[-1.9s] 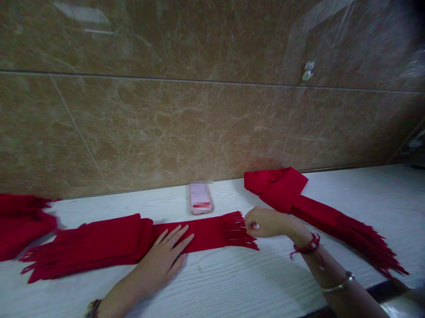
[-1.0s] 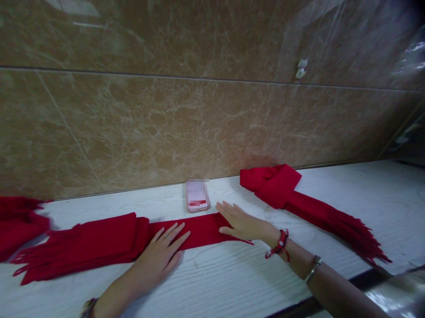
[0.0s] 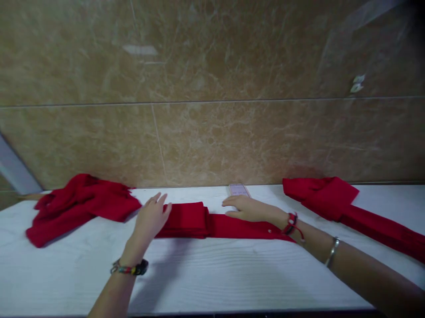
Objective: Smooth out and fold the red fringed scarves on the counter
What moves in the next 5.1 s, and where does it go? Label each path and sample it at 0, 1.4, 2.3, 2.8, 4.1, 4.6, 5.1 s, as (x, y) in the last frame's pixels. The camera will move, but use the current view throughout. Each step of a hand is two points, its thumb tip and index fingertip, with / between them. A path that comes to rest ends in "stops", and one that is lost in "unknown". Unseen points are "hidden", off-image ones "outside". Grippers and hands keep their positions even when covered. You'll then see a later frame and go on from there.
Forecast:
red fringed scarf: (199, 222) (192, 221) (207, 221) (209, 221) (198, 223) stops
left hand: (171, 204)/(170, 197) (139, 202)/(150, 201) (188, 214)/(190, 205) (175, 214)/(173, 199) (259, 234)/(253, 217) (258, 230)/(260, 227) (253, 228)/(256, 223)
right hand: (227, 214)/(221, 207) (200, 201)/(189, 184) (224, 212)/(222, 212) (252, 210)/(251, 211) (266, 214)/(258, 207) (265, 209)/(261, 211) (268, 210)/(263, 210)

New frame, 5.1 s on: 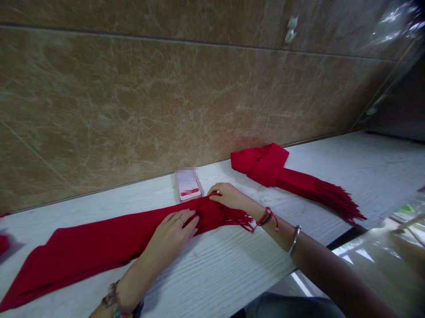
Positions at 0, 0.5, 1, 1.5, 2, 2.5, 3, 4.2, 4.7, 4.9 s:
red fringed scarf: (133, 236) (131, 234) (133, 236) (125, 231) (128, 235) stops
left hand: (194, 228)/(199, 218) (174, 225)/(190, 220) (186, 228)/(200, 217) (148, 232)/(173, 221) (152, 245)/(180, 227) (201, 225)/(205, 210) stops
right hand: (212, 197)/(207, 199) (209, 196)/(205, 194) (211, 196)/(206, 192) (208, 206)/(198, 195) (207, 209)/(195, 198) (219, 210)/(208, 205) (240, 198)/(233, 204) (229, 196)/(227, 202) (220, 202)/(212, 210) (234, 194)/(231, 200)

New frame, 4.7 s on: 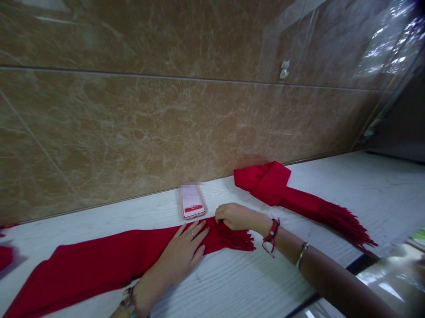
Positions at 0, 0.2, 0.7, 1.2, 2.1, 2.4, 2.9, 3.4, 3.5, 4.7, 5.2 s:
right hand: (224, 221)/(216, 228) (238, 212)/(236, 218) (233, 220)/(231, 227) (236, 228)/(234, 236) (234, 232)/(227, 243) (240, 236)/(240, 243) (220, 225)/(216, 228) (217, 214)/(211, 215) (219, 216)/(215, 220) (240, 243)/(242, 251) (227, 252)/(214, 210)

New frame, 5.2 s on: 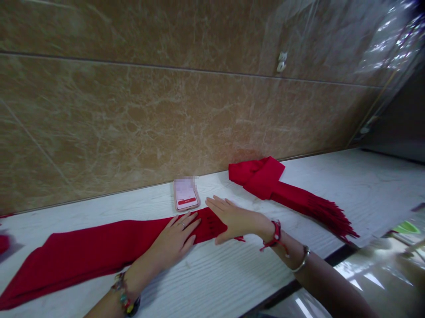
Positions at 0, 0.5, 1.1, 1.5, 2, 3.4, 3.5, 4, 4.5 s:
red fringed scarf: (130, 242) (130, 242) (130, 242) (130, 242) (130, 242) (154, 245) (154, 244) (139, 248) (127, 256)
left hand: (194, 237)/(201, 222) (195, 237)/(201, 221) (194, 239)/(190, 216) (194, 239)/(190, 215) (144, 246)/(146, 223) outside/(50, 282) (16, 308)/(42, 279) outside outside
right hand: (216, 241)/(206, 203) (231, 233)/(222, 198) (217, 232)/(212, 210) (201, 228)/(199, 204) (189, 247)/(187, 221) (208, 247)/(203, 222) stops

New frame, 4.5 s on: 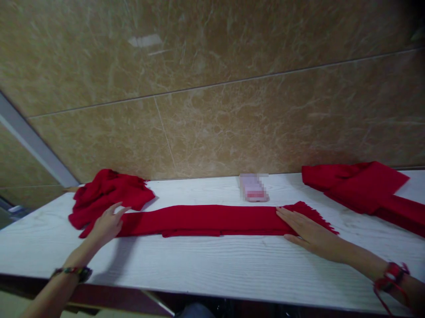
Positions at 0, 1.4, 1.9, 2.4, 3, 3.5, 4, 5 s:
red fringed scarf: (207, 220) (212, 219) (212, 219) (221, 217) (221, 215) (218, 215) (212, 215) (209, 211)
left hand: (127, 216)/(135, 209) (135, 226)/(149, 213) (174, 223)/(194, 209) (170, 220)/(191, 209) (185, 223)/(200, 227) (166, 221)/(182, 220) (166, 217)/(184, 213) (250, 217)/(256, 217)

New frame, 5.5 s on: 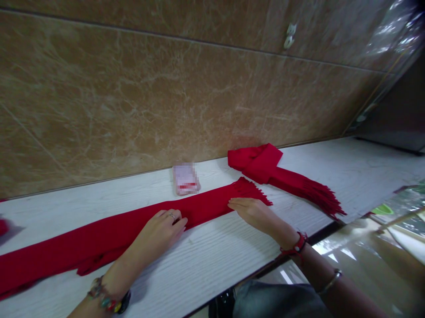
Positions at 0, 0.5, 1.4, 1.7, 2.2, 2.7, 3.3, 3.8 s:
red fringed scarf: (123, 232) (123, 233) (121, 230) (121, 231) (121, 231) (122, 231) (121, 232) (132, 233)
left hand: (184, 225)/(186, 221) (179, 220)/(185, 215) (184, 220)/(191, 211) (185, 220)/(187, 220) (184, 221)/(185, 222) (186, 224)/(186, 225) (181, 229)/(184, 216) (81, 268)/(84, 242)
right hand: (237, 208)/(227, 206) (236, 207)/(228, 204) (242, 203)/(234, 203) (239, 201)/(233, 201) (245, 199)/(238, 201) (246, 202)/(241, 206) (222, 216)/(210, 211) (207, 220)/(194, 213)

